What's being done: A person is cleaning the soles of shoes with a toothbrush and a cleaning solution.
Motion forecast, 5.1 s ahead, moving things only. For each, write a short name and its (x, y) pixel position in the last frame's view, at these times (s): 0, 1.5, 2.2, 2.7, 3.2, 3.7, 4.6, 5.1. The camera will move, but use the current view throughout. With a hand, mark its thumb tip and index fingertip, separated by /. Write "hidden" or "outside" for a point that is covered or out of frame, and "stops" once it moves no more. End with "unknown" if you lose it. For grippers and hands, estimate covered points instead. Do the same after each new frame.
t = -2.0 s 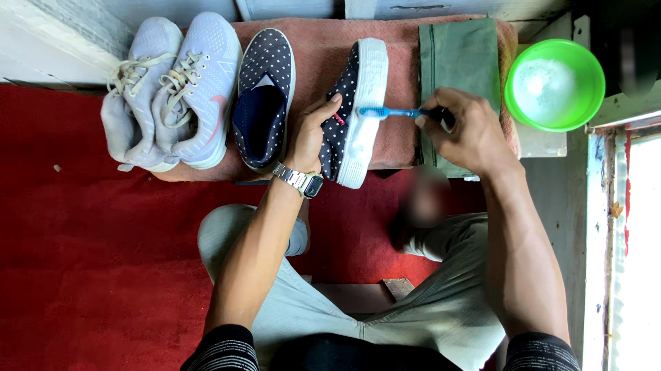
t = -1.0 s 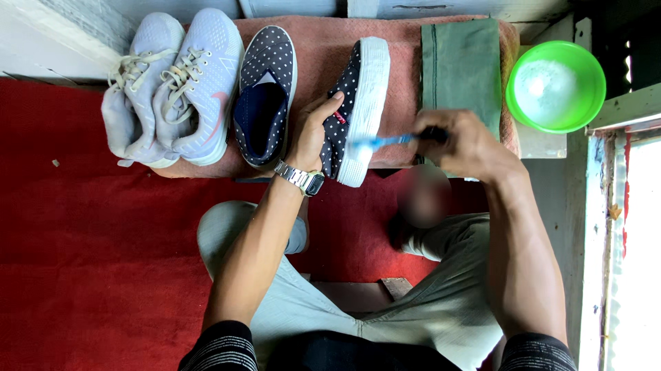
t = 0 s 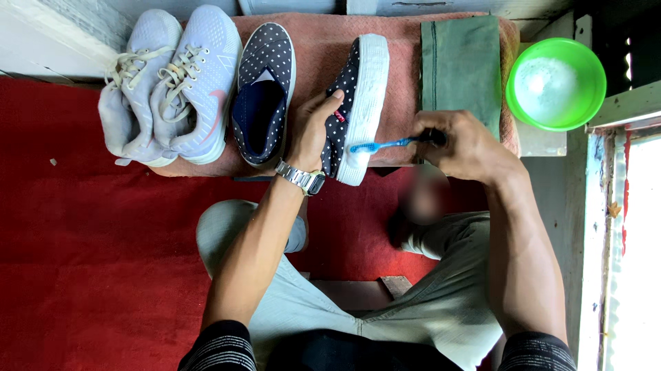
navy polka-dot slip-on shoe: (356, 108) (360, 83) stops
blue toothbrush: (396, 142) (404, 121) (404, 119) (394, 137) (410, 123) (398, 133) (402, 132) (392, 140)
left hand: (346, 92)/(351, 93) (348, 83)/(355, 98) (342, 91)/(343, 111) (344, 91)/(341, 117) (343, 92)/(340, 117) (351, 85)/(347, 115) (343, 92)/(341, 117) (344, 92)/(340, 118)
right hand: (418, 148)/(409, 145) (429, 124)/(423, 119) (430, 122)/(428, 116) (419, 137)/(413, 130) (434, 124)/(433, 118) (423, 135)/(419, 125) (422, 132)/(421, 126) (414, 137)/(409, 135)

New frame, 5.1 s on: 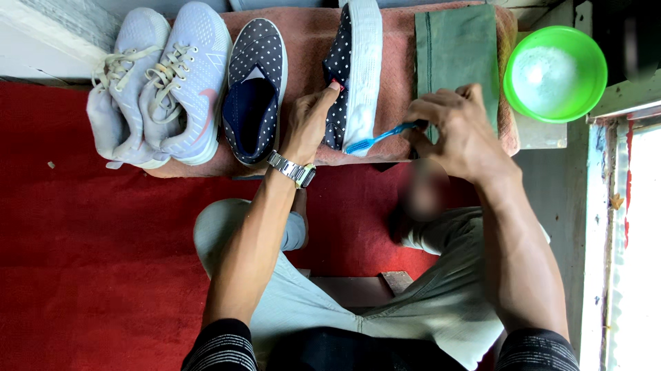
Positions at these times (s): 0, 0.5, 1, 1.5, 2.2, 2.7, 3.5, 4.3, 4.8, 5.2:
navy polka-dot slip-on shoe: (353, 77) (353, 76) (353, 78) (354, 77) (355, 78) (355, 78) (358, 86) (359, 101) (359, 94) (358, 94)
blue toothbrush: (386, 135) (403, 137) (410, 113) (401, 119) (398, 140) (397, 137) (394, 122) (403, 117) (402, 116) (394, 135)
left hand: (337, 87)/(334, 114) (337, 84)/(331, 113) (335, 86)/(328, 112) (337, 85)/(315, 113) (336, 84)/(317, 112) (339, 86)/(333, 115) (334, 89)/(338, 95) stops
right hand: (409, 131)/(404, 130) (423, 132)/(420, 128) (434, 105)/(430, 102) (428, 113)/(425, 109) (421, 136)/(418, 132) (423, 141)/(417, 133) (424, 132)/(417, 123) (426, 131)/(421, 122) (427, 134)/(419, 125) (421, 145)/(407, 141)

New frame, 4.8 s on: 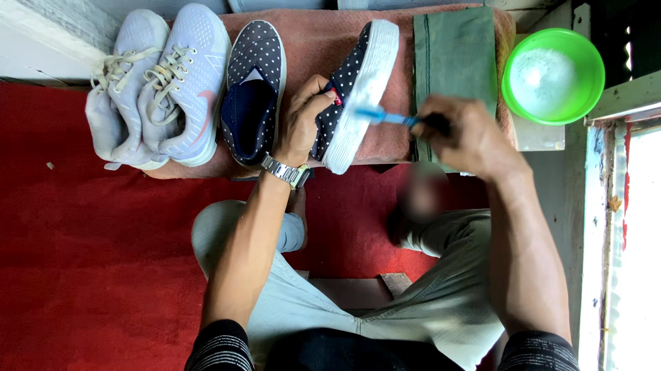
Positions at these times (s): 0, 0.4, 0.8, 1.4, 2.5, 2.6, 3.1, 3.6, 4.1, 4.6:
navy polka-dot slip-on shoe: (356, 96) (356, 96) (354, 97) (356, 97) (357, 98) (356, 98) (355, 98) (357, 107) (353, 115) (352, 116)
blue toothbrush: (399, 118) (391, 138) (385, 143) (395, 126) (386, 143) (392, 129) (398, 125) (404, 120) (406, 116) (407, 113)
left hand: (331, 94)/(336, 98) (333, 96)/(336, 102) (332, 96)/(335, 100) (333, 90)/(335, 101) (338, 92)/(333, 111) (335, 92)/(331, 110) (333, 93)/(330, 109) (335, 96)/(333, 109) (333, 105)/(323, 114) (333, 106)/(324, 115)
right hand: (424, 136)/(416, 127) (418, 147)/(404, 144) (408, 152)/(401, 149) (416, 137)/(411, 134) (410, 148)/(399, 149) (417, 138)/(404, 134) (422, 138)/(415, 134) (424, 133)/(422, 128) (428, 128)/(426, 123) (430, 126)/(428, 117)

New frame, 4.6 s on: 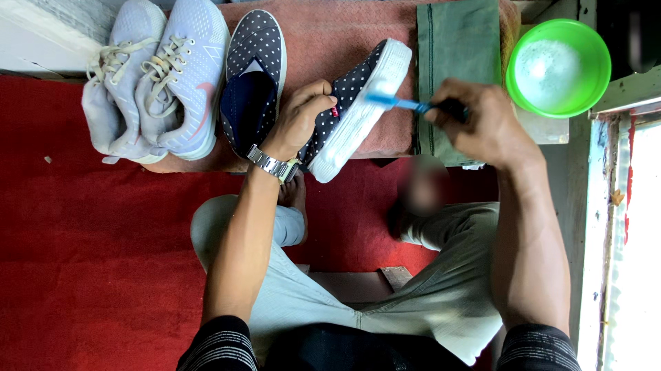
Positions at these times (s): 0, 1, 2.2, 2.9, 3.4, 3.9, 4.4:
blue toothbrush: (411, 105) (419, 93) (423, 85) (423, 80) (423, 69) (424, 70) (428, 62)
right hand: (435, 119)/(432, 110) (443, 109)/(442, 99) (439, 97)/(444, 99) (440, 93)/(444, 97) (438, 84)/(442, 89) (439, 85)/(445, 89) (444, 80)/(448, 84)

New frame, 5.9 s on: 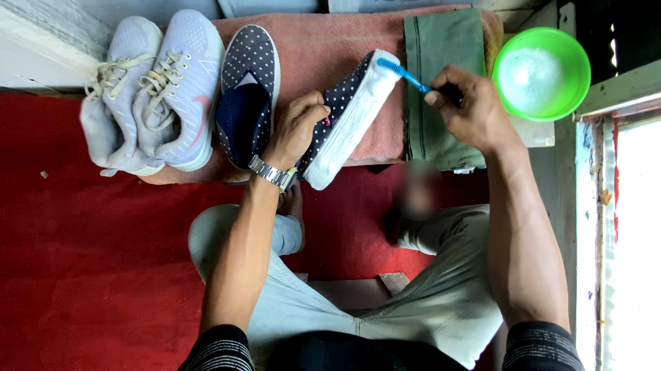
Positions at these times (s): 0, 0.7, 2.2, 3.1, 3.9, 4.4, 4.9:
blue toothbrush: (412, 79) (416, 78) (393, 69) (393, 73) (402, 53) (399, 53) (395, 60)
left hand: (327, 107)/(314, 120) (326, 107)/(318, 120) (322, 101)/(318, 110) (324, 100)/(326, 78) stops
right hand: (430, 94)/(435, 99) (435, 94)/(437, 93) (414, 73)/(418, 79) (413, 81)/(414, 83) (423, 59)/(421, 70) (417, 61)/(419, 71) (418, 65)/(418, 75)

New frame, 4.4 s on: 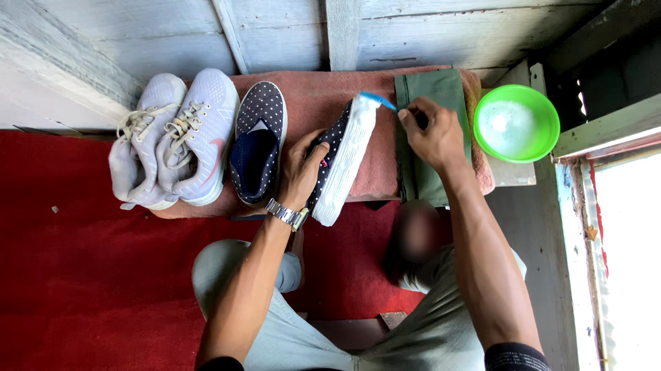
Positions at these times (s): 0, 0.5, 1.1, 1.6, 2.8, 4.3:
blue toothbrush: (390, 105) (387, 111) (388, 117) (391, 115) (379, 133) (375, 143)
right hand: (406, 111)/(408, 119) (407, 115)/(407, 123) (405, 125)/(406, 126) (408, 124)/(412, 126) (396, 136)/(399, 138) (393, 147)/(396, 147)

